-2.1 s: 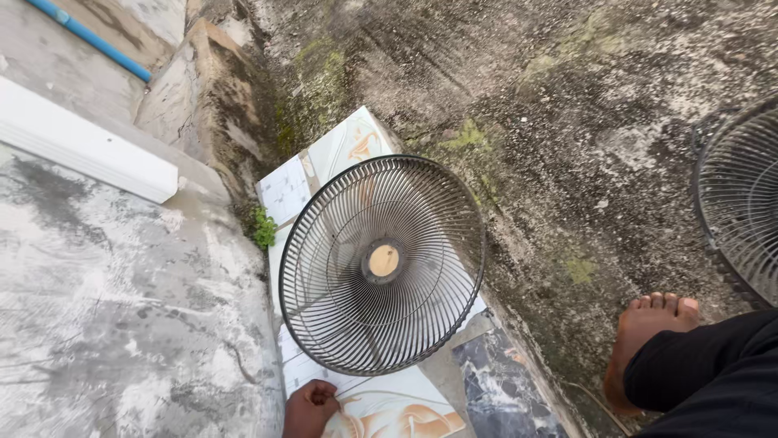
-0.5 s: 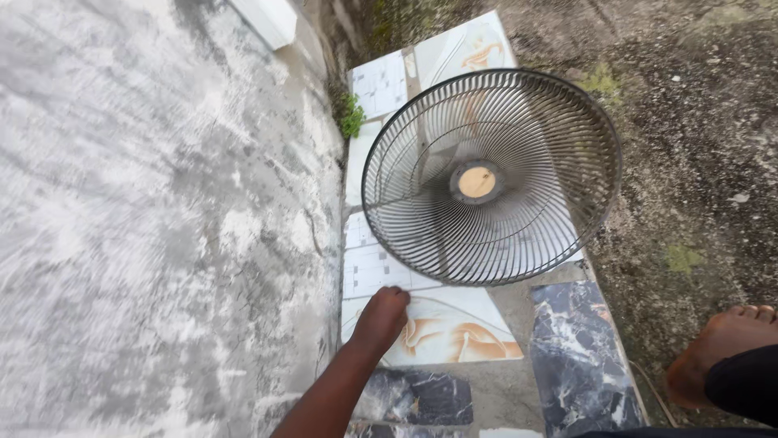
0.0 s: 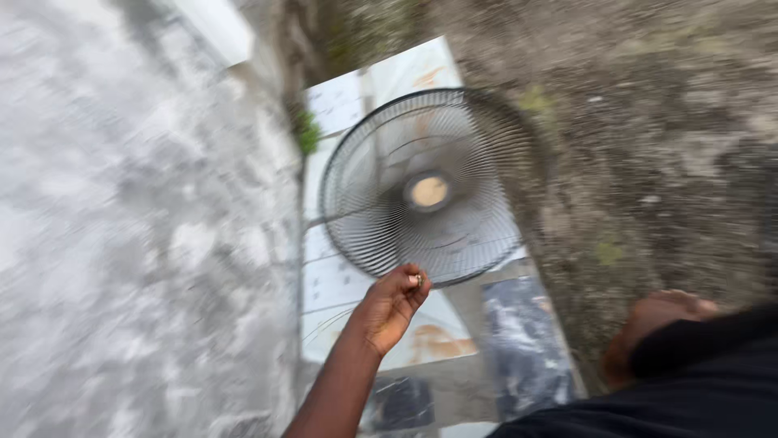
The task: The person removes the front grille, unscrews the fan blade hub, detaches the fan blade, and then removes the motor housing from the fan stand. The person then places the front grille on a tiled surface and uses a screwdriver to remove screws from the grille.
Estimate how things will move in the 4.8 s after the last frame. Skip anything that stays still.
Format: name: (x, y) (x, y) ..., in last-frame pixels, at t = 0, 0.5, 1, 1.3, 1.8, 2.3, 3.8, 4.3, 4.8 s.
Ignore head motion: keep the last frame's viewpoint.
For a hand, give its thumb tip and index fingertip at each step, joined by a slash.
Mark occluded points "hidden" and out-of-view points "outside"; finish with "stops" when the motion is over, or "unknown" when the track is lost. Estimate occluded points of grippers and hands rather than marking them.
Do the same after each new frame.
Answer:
small metal screw: (418, 281) (578, 289) (735, 297) (775, 303) hidden hidden outside stops
left hand: (410, 275)/(412, 270) outside (752, 292)/(766, 304) (772, 297)/outside (769, 337)/outside outside/(773, 353) outside outside outside
right hand: (724, 203)/(723, 221) outside outside outside outside outside outside outside outside

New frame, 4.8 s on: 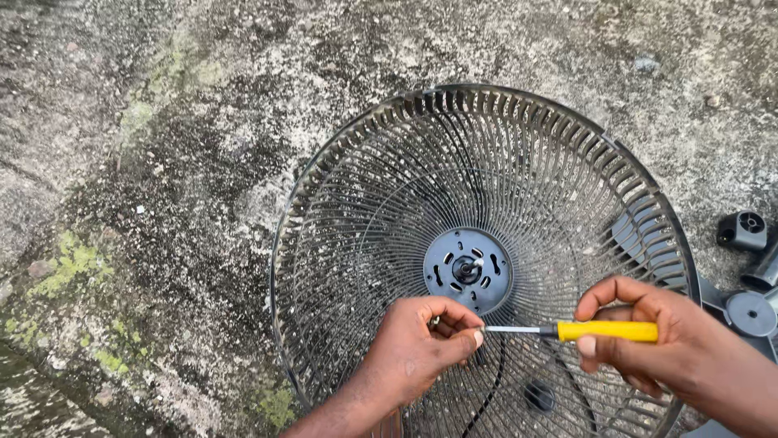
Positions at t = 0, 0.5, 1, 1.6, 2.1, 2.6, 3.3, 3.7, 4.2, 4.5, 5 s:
yellow-handled screwdriver: (574, 330) (574, 294) (540, 296) (540, 298) (536, 302) (522, 320) (514, 297) (510, 307) (508, 305) (523, 300) (508, 312)
small metal screw: (480, 328) (491, 299) (485, 300) (488, 300) (485, 302) stops
left hand: (481, 338)/(482, 330) (457, 322)/(456, 296) (461, 323)/(443, 308) (459, 319)/(438, 312) (458, 321)/(438, 313) (462, 322)/(439, 315) (462, 320)/(439, 312) (460, 320)/(437, 313) (462, 323)/(448, 305) stops
right hand: (578, 334)/(587, 323) (567, 301)/(578, 293) (530, 310)/(548, 289) (530, 310)/(548, 291) (525, 315)/(544, 296) (520, 341)/(533, 318) (513, 299)/(532, 281) (493, 325)/(531, 301) (510, 315)/(543, 310) (506, 320)/(555, 305) (540, 334)/(524, 315)

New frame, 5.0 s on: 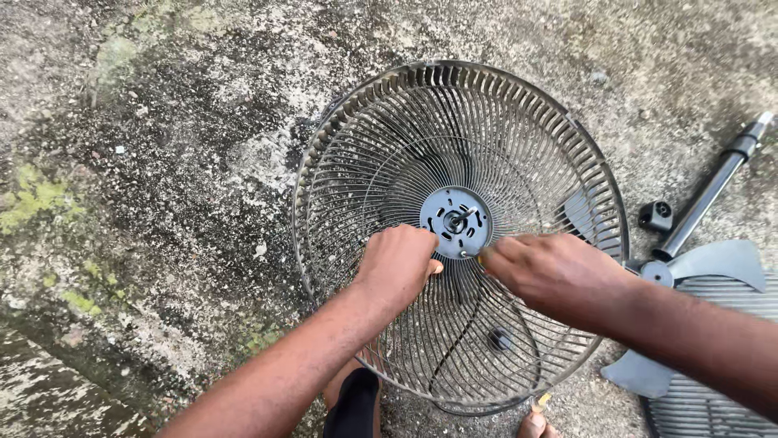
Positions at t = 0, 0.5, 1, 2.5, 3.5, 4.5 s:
yellow-handled screwdriver: (483, 258) (494, 264) (484, 235) hidden (491, 246) (518, 193)
left hand: (439, 268)/(425, 258) (428, 263)/(416, 258) (427, 271)/(423, 250) (413, 245)/(411, 224) (407, 224)/(410, 228) (429, 187)/(433, 187)
right hand: (509, 275)/(496, 260) (496, 268)/(517, 260) (476, 242)/(503, 232) (475, 234)/(490, 222) (483, 260)/(510, 244) (504, 205)/(509, 202)

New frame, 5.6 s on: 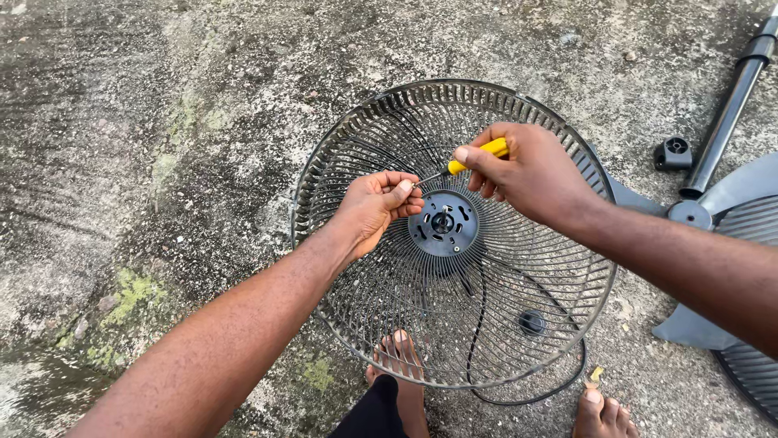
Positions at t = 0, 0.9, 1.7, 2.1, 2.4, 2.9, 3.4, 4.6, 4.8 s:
yellow-handled screwdriver: (464, 163) (476, 155) (458, 172) (446, 174) (437, 173) (425, 180) hidden (420, 177) (420, 179)
small metal screw: (413, 186) (421, 171) (425, 196) (422, 200) (421, 199) (417, 198) hidden (415, 197) (416, 200)
left hand: (409, 183)/(417, 182) (412, 213)/(399, 185) (414, 210)/(397, 187) (415, 209)/(399, 187) (416, 208)/(401, 186) (416, 208)/(408, 189) (422, 199)/(423, 189) (415, 211)/(415, 200) (415, 208)/(411, 202)
right hand: (462, 158)/(466, 167) (484, 146)/(482, 154) (449, 176)/(456, 172) (433, 181)/(448, 175) (421, 181)/(440, 171) (410, 182)/(422, 176) (415, 187)/(432, 172) (414, 188)/(445, 178) (416, 194)/(453, 183)

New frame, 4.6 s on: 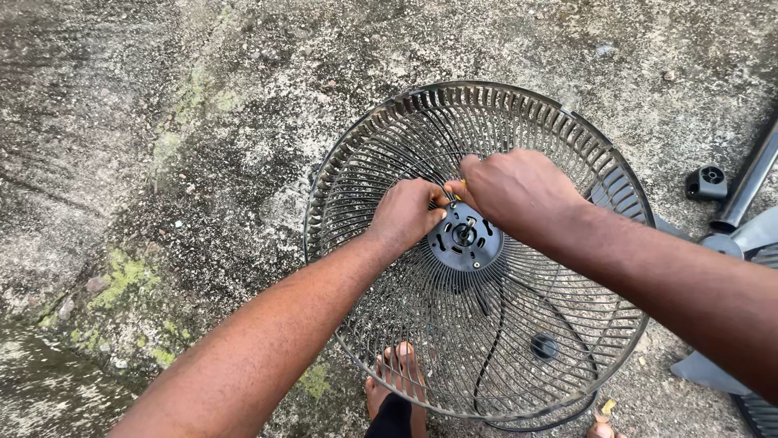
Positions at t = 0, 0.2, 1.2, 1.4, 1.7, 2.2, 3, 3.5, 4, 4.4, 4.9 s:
left hand: (444, 217)/(445, 206) (445, 214)/(441, 207) (444, 206)/(442, 203) (449, 202)/(441, 197) (445, 205)/(441, 198) (453, 208)/(450, 195) stops
right hand: (453, 195)/(487, 188) (453, 201)/(494, 193) (463, 193)/(463, 177) (468, 194)/(470, 182) (460, 190)/(488, 190) (473, 205)/(488, 185) (480, 209)/(478, 183) (475, 206)/(495, 186) (484, 203)/(473, 188) (461, 199)/(486, 187) (456, 187)/(486, 175)

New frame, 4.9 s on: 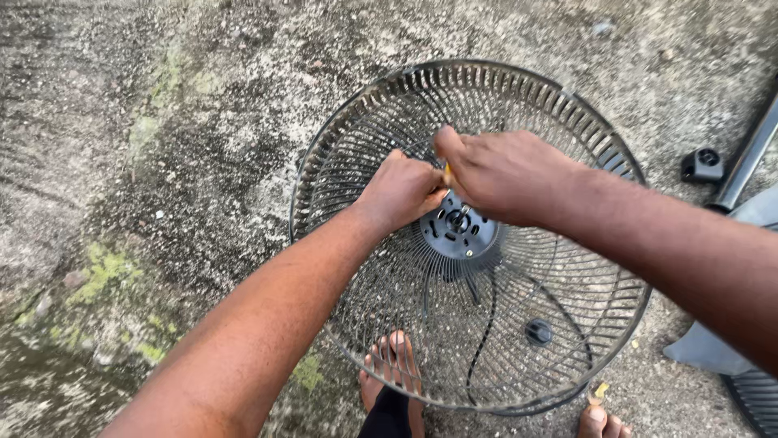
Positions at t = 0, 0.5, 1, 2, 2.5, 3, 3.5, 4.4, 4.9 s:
yellow-handled screwdriver: (447, 169) hidden hidden (459, 167) (460, 168) (460, 169) (476, 153) (493, 141) (492, 147)
small metal screw: hidden hidden hidden hidden hidden hidden (419, 170) (435, 161) (440, 164)
left hand: (446, 196)/(437, 194) (442, 195)/(446, 186) (445, 199)/(443, 190) (406, 168)/(414, 160) (425, 180)/(422, 183) (432, 171)/(430, 178) (414, 172)/(420, 168) (427, 163)/(437, 162) (434, 164)/(444, 161)
right hand: (445, 175)/(475, 161) (443, 176)/(483, 170) (450, 177)/(486, 168) (441, 178)/(475, 166) (434, 165)/(457, 156) (456, 177)/(481, 159) (452, 167)/(482, 153) (471, 150)/(495, 145) (481, 156)/(502, 141)

